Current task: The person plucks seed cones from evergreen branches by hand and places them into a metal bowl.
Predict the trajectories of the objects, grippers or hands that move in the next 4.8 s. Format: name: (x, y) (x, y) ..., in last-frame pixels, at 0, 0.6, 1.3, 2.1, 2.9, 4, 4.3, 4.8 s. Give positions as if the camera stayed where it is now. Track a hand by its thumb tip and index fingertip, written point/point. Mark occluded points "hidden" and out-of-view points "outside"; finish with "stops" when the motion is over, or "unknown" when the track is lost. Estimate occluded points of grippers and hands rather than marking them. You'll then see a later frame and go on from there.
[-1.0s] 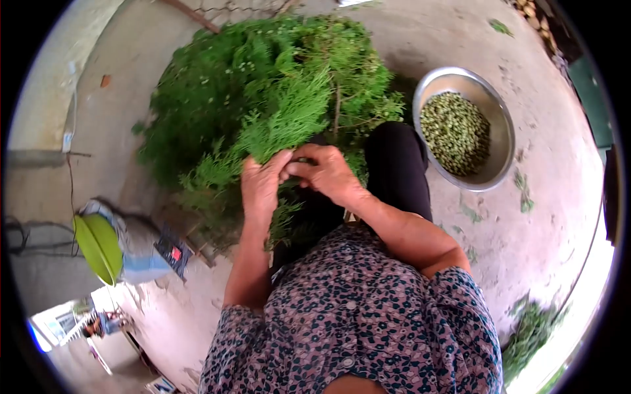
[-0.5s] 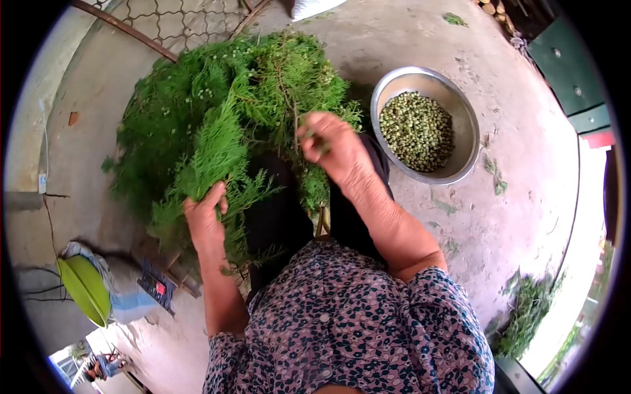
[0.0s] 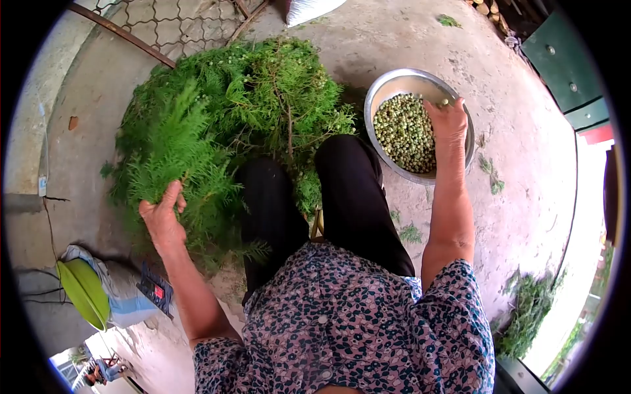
green evergreen branch: (179, 167) (114, 166) (146, 139) (227, 80) (230, 79) (217, 97) (221, 101) (324, 86)
left hand: (174, 182)/(169, 181) (54, 188)/(62, 180) (73, 159)/(85, 147) (95, 147)/(96, 137) (246, 130)/(269, 125) (245, 147)/(235, 140) (229, 142)/(222, 136) (225, 144)/(234, 135)
right hand: (460, 97)/(441, 92) (352, 100)/(346, 91) (251, 148)/(252, 153) (318, 103)/(315, 118) (281, 139)/(276, 162) (278, 158)/(274, 158) (281, 156)/(277, 156) (362, 123)/(359, 136)

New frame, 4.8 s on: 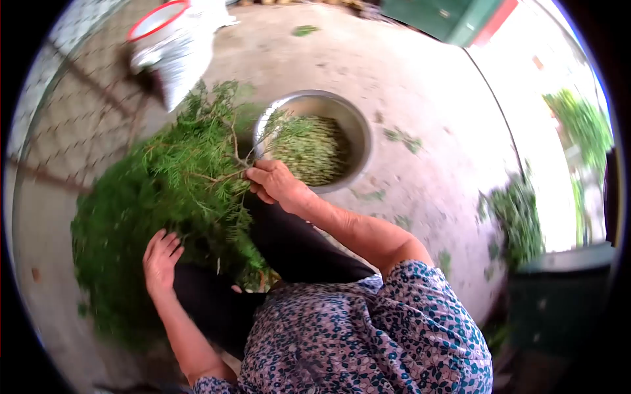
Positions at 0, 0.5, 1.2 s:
green evergreen branch: (207, 158) (516, 144) hidden
left hand: (158, 241)/(162, 231) (158, 226)/(164, 219) (132, 266)/(135, 258)
right hand: (251, 172)/(254, 184) (520, 177)/(518, 178) (372, 124)/(367, 121)

